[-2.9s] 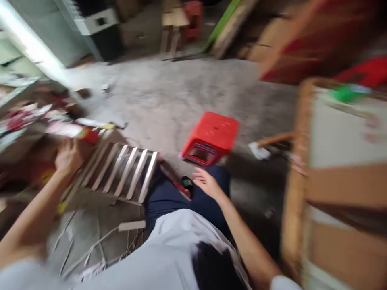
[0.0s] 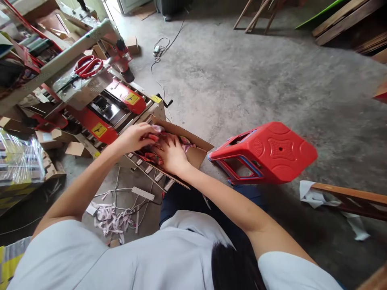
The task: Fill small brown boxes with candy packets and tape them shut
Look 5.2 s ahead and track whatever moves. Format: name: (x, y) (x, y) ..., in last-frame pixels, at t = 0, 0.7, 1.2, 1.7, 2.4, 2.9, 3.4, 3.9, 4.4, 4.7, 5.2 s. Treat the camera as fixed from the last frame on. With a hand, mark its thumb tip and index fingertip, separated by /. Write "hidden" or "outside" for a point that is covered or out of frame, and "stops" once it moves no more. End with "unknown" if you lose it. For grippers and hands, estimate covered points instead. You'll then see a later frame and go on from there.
small brown box of candy packets: (178, 151) (176, 150) (177, 151) (177, 150) (174, 155) (171, 151) (171, 150) (172, 150) (171, 152) (172, 150) (161, 140)
left hand: (157, 142)/(159, 133) (152, 155)/(157, 144) (160, 146)/(158, 136) (168, 144)/(174, 132) (165, 142)/(164, 142) (152, 138)/(144, 127) (151, 140)/(146, 142) (163, 141)/(160, 143) (161, 138)/(164, 134) (165, 134)/(166, 133) (184, 168)/(176, 137)
right hand: (158, 160)/(152, 146) (159, 145)/(159, 151) (169, 147)/(164, 149) (184, 146)/(180, 141) (168, 172)/(174, 148) (166, 176)/(178, 145) (174, 164)/(177, 147) (171, 166)/(179, 143) (171, 172)/(178, 146) (168, 173)/(177, 146) (175, 168)/(180, 137)

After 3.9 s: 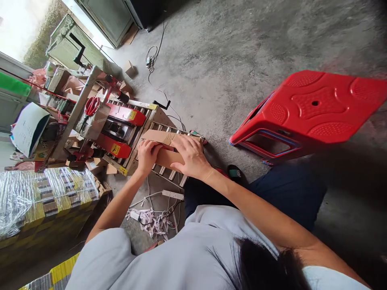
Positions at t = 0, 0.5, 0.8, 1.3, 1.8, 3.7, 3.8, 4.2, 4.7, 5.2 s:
small brown box of candy packets: (167, 150) (168, 152) (169, 149) (156, 143) (145, 142) hidden hidden hidden hidden hidden
small brown box of candy packets: hidden hidden hidden hidden hidden outside outside (206, 186) (169, 158) (164, 157)
left hand: (160, 144)/(159, 146) (156, 142)/(160, 137) (159, 137)/(162, 135) (186, 163)/(171, 136) (162, 150)/(153, 132) outside unknown
right hand: (172, 164)/(172, 141) (175, 170)/(174, 144) (173, 171)/(173, 145) (178, 165)/(173, 135) (209, 155)/(212, 135) unknown

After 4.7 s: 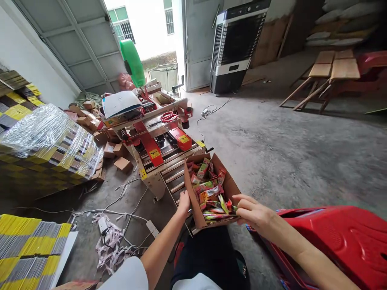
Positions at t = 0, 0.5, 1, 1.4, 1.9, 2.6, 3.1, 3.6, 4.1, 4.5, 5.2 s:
small brown box of candy packets: (210, 192) (213, 188) (211, 187) (213, 187) (219, 189) (217, 188) (217, 191) (224, 197) (221, 190) (219, 186) (194, 162)
right hand: (237, 213)/(239, 220) (237, 208)/(240, 213) (207, 187)/(204, 166) (191, 184)/(200, 167) (200, 178)/(200, 170) (203, 175)/(199, 172) (216, 176)/(206, 171) (222, 175)/(222, 169) (224, 174)/(224, 168) (190, 201)/(210, 181) (290, 232)/(299, 227)

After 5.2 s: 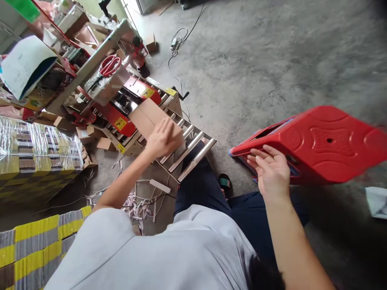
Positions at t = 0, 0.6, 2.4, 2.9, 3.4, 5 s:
small brown box of candy packets: (154, 125) (146, 114) hidden hidden hidden hidden
small brown box of candy packets: hidden hidden (196, 166) (172, 135) (167, 137) (183, 138)
left hand: (175, 141)/(173, 121) (219, 161)/(221, 145) unknown
right hand: (254, 157)/(263, 149) (282, 203)/(269, 200) (213, 181)/(218, 181) (177, 178)/(167, 169) (175, 138)/(174, 136) (169, 145)/(171, 130)

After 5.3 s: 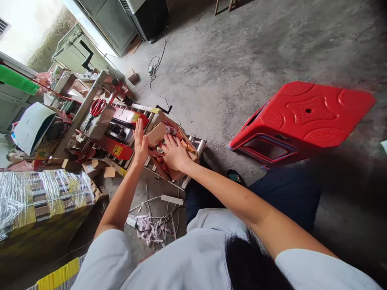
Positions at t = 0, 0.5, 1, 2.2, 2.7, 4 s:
small brown box of candy packets: (170, 151) (169, 148) (169, 150) (167, 151) (165, 150) (121, 135)
left hand: (147, 137)/(143, 121) (168, 132)/(159, 121) (169, 136)/(172, 131) (157, 133)/(156, 127) (195, 177)/(178, 152) (162, 144)/(158, 134)
right hand: (163, 157)/(161, 144) (172, 159)/(162, 154) (184, 143)/(182, 129) (169, 170)/(170, 153) (181, 150)/(173, 148) (241, 168)/(239, 164)

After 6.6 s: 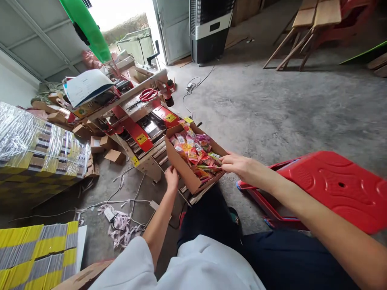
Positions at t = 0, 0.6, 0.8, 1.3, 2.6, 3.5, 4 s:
small brown box of candy packets: (195, 155) (192, 158) (191, 158) (194, 163) (192, 166) (197, 164) (199, 166)
right hand: (232, 166)/(222, 174) (178, 169)/(181, 148) (178, 168)/(179, 150) (175, 161)/(178, 141) (183, 160)/(178, 162) (193, 160)/(190, 154) (203, 152)/(209, 148)

